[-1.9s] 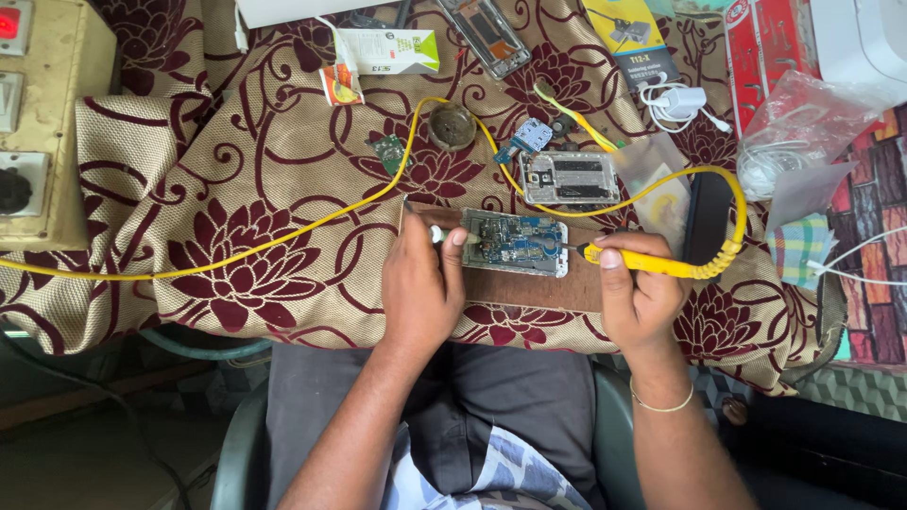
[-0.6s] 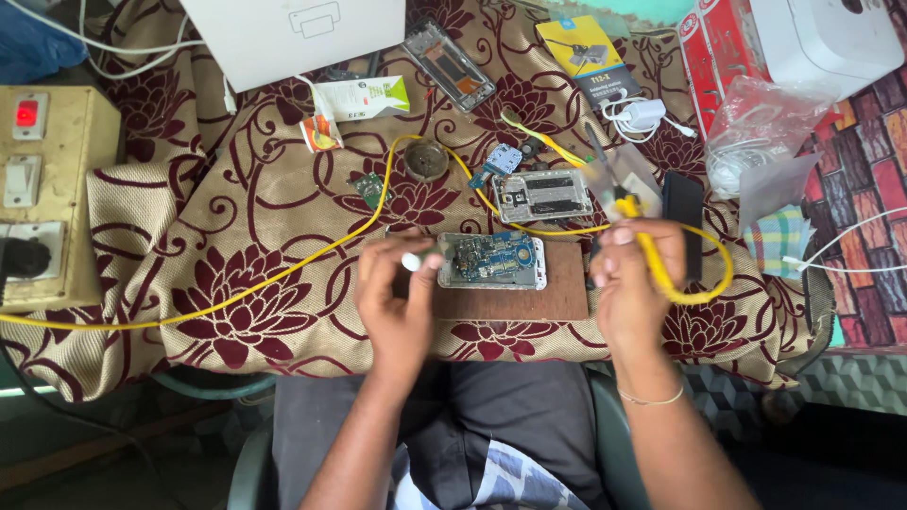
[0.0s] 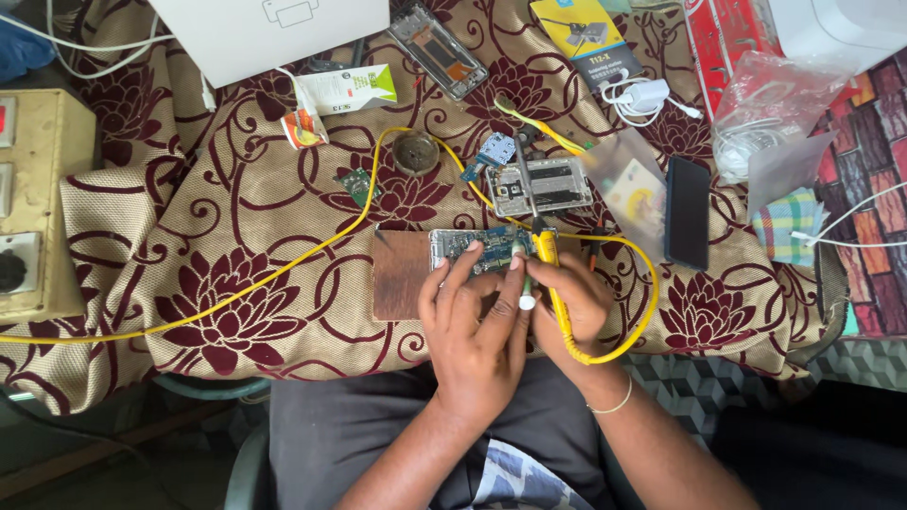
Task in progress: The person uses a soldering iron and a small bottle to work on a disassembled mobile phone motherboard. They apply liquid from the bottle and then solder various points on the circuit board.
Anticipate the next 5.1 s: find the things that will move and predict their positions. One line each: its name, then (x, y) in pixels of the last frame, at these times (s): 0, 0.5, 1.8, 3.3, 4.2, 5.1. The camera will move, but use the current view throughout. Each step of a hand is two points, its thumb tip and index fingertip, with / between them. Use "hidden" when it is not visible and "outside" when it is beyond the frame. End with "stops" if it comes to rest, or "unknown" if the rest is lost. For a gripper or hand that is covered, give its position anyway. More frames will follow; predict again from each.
yellow soldering iron: (548, 258) (586, 223) (535, 262) (602, 231) (553, 276) (627, 218)
slim green tool with white cap: (527, 288) (577, 222) (527, 281) (590, 242) (503, 308) (432, 247)
left hand: (524, 302)/(520, 259) (477, 282)/(446, 228) (465, 278)/(447, 243) (473, 278)/(449, 238) (500, 315)/(488, 309) (424, 255)/(415, 241)
right hand: (532, 274)/(531, 260) (568, 228)/(569, 219) (512, 279)/(512, 268) (565, 243)/(575, 233) (530, 302)/(537, 278) (640, 212)/(628, 210)

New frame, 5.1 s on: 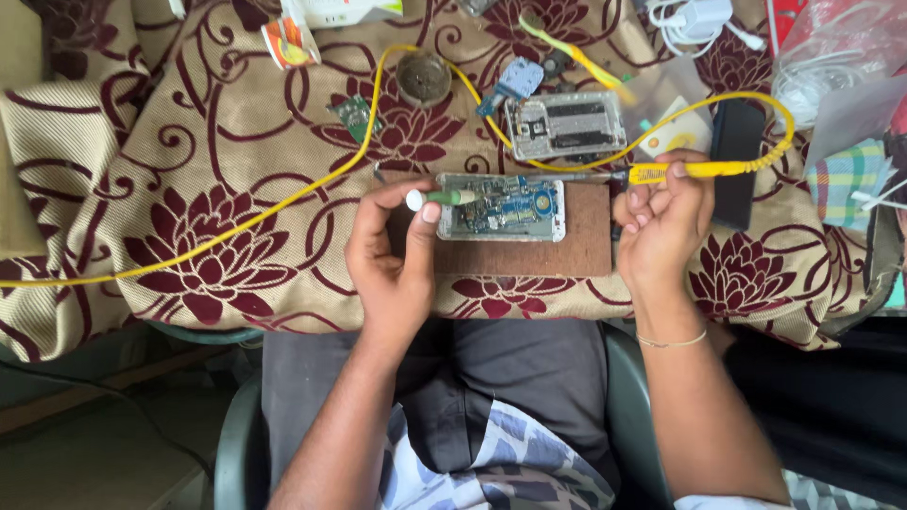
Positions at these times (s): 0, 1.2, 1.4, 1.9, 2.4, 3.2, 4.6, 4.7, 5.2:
yellow soldering iron: (666, 171) (655, 200) (653, 202) (652, 205) (652, 207) (640, 208) (644, 215) stops
slim green tool with white cap: (442, 198) (449, 196) (451, 197) (442, 196) (448, 197) hidden (460, 160) stops
left hand: (433, 207)/(423, 190) (441, 206)/(429, 188) (443, 207)/(433, 190) (435, 204)/(423, 186) (438, 205)/(431, 181) (508, 185)/(520, 128) (462, 166)/(459, 115) stops
right hand: (683, 164)/(668, 161) (659, 193)/(661, 194) (656, 192)/(658, 195) (652, 194)/(654, 196) (651, 198)/(655, 196) (630, 198)/(634, 193) (624, 206)/(636, 198) stops

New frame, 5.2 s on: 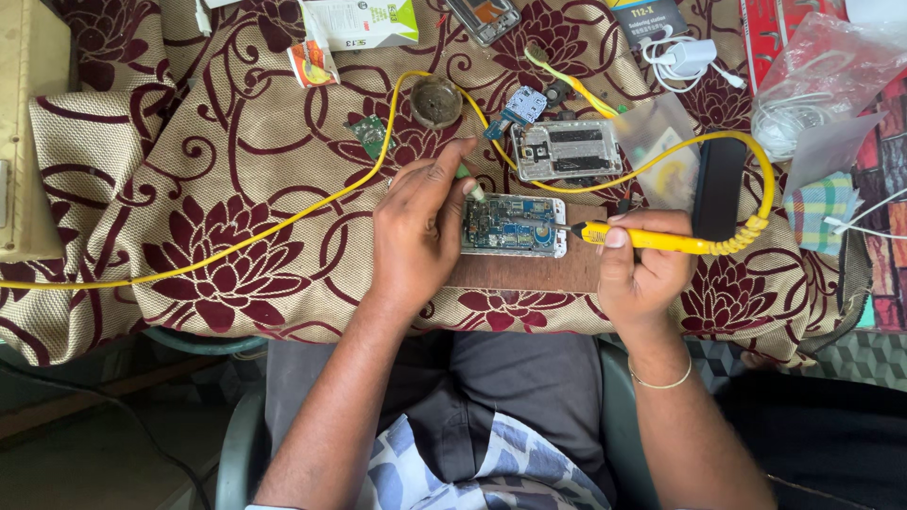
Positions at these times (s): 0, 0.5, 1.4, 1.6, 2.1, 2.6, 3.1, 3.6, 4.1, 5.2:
yellow soldering iron: (632, 238) (633, 237) (627, 250) (626, 249) (631, 245) (634, 225) stops
right hand: (613, 230)/(625, 221) (614, 230)/(625, 220) (607, 239)/(623, 231) (608, 239)/(623, 230) (612, 238)/(627, 227) (625, 216)/(635, 211) (633, 206)/(641, 203) (631, 208)/(642, 204) (627, 212)/(640, 207) (625, 214)/(636, 209)

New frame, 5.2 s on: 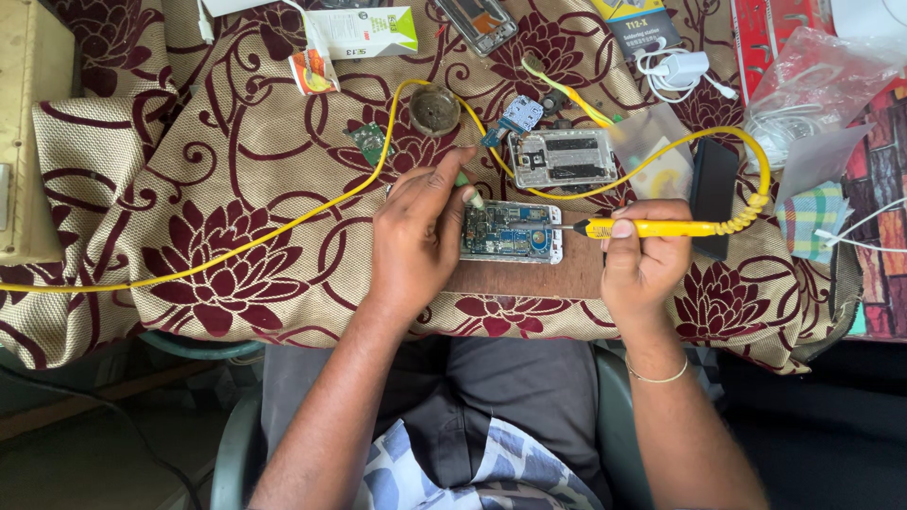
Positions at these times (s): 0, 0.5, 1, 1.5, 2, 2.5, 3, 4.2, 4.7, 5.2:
yellow soldering iron: (632, 228) (648, 218) (645, 207) (630, 242) (620, 258) (616, 261) (614, 265) (618, 260) (638, 243) (637, 240)
right hand: (619, 220)/(630, 216) (645, 206)/(651, 205) (643, 195)/(649, 198) (614, 235)/(631, 225) (600, 252)/(620, 241) (592, 255)/(614, 243) (587, 257)/(611, 245) (595, 253)/(615, 242) (624, 234)/(639, 226) (623, 232)/(638, 226)

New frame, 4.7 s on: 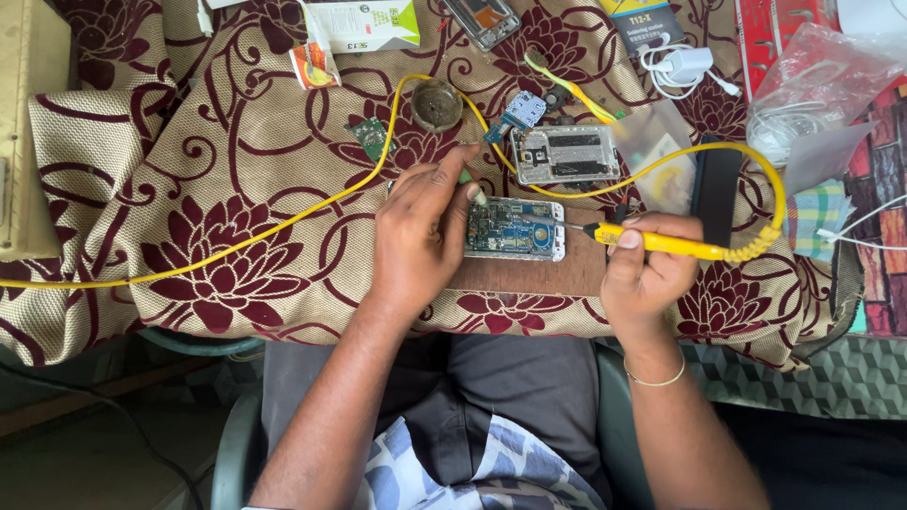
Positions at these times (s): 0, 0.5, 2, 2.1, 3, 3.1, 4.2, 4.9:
yellow soldering iron: (642, 241) (642, 238) (631, 255) (632, 256) (626, 260) (628, 260) (630, 259) (657, 229)
right hand: (628, 232)/(643, 224) (627, 230)/(643, 224) (613, 244)/(630, 237) (611, 244)/(630, 237) (605, 249)/(622, 241) (606, 250)/(624, 241) (612, 249)/(631, 240) (649, 220)/(656, 219)

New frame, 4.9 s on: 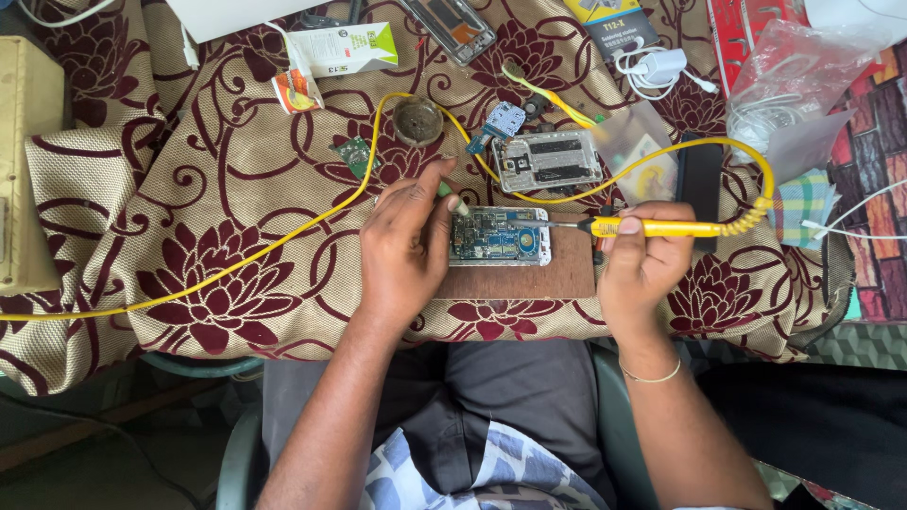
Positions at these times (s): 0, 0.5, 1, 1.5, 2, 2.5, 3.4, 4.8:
yellow soldering iron: (638, 227) (633, 219) (633, 217) (629, 214) (636, 222) (614, 252) (651, 221) (661, 210)
right hand: (629, 218)/(636, 217) (627, 210)/(634, 209) (628, 207)/(631, 209) (621, 203)/(625, 205) (623, 212)/(632, 211) (594, 243)/(608, 234) (643, 209)/(647, 212) (655, 201)/(654, 205)

